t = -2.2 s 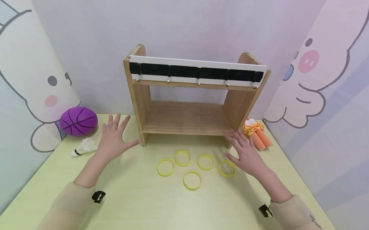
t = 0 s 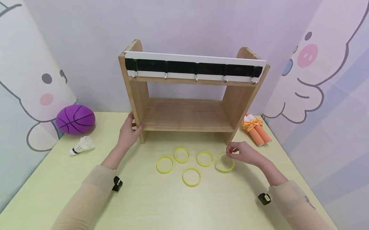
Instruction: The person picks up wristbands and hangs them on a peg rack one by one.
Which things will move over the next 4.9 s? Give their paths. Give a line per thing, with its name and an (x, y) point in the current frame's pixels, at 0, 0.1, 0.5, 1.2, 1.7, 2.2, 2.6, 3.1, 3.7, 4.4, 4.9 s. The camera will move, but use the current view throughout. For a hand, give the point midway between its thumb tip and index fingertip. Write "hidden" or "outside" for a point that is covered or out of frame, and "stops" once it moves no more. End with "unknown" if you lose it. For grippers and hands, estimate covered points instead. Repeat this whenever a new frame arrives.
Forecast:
yellow wristband: (225, 162) (224, 161) (217, 154) (186, 135) (161, 111) (142, 90) (137, 83) (142, 87) (136, 86) stops
right hand: (229, 157) (227, 155) (221, 149) (197, 129) (176, 112) (156, 94) (150, 89) (153, 94) (164, 114) (181, 151) (189, 167)

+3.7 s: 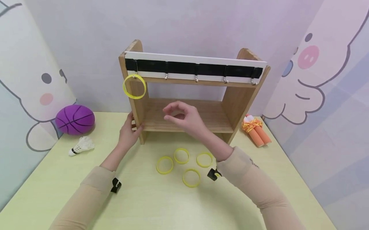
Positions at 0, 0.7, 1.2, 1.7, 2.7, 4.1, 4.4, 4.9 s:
yellow wristband: (191, 178) (191, 178) (191, 178) (191, 177) (189, 172) (182, 129) (177, 112) (170, 87)
right hand: (164, 115) (180, 151) (189, 168) (190, 172) (189, 166) (190, 122) (188, 104) (183, 86)

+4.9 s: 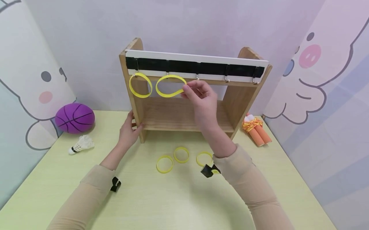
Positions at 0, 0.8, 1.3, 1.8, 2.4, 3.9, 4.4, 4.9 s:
right hand: (185, 85) (180, 87) (189, 94) (198, 110) (199, 136) (203, 154) (203, 153) (204, 151)

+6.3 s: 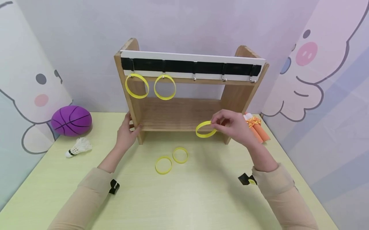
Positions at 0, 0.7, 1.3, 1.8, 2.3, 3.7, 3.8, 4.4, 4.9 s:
yellow wristband: (206, 129) (203, 106) (200, 87) (197, 86) (191, 88) stops
right hand: (213, 127) (216, 101) (214, 84) (211, 86) (210, 90) (193, 149) (192, 152) (187, 158) (188, 159)

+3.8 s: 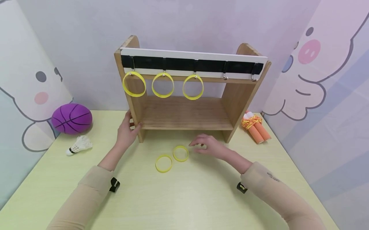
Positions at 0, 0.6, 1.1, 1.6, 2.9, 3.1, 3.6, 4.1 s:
yellow wristband: (180, 153) (180, 153) (182, 153) (185, 153) (203, 142) (206, 140) (216, 125) (224, 101)
right hand: (193, 151) (188, 157) (188, 158) (191, 155) (207, 140) (211, 137) (225, 122) (235, 93)

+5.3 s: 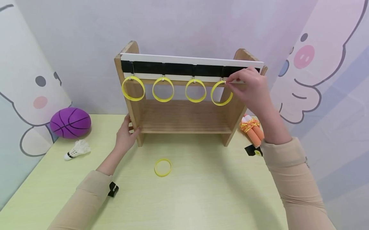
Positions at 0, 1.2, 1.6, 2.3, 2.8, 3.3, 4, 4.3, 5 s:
yellow wristband: (163, 167) (163, 167) (163, 167) (163, 167) (163, 167) (164, 167) (172, 163) (176, 158) (188, 154)
right hand: (229, 81) (199, 121) (184, 140) (171, 162) (169, 168) (170, 169) (178, 163) (182, 159) (192, 154)

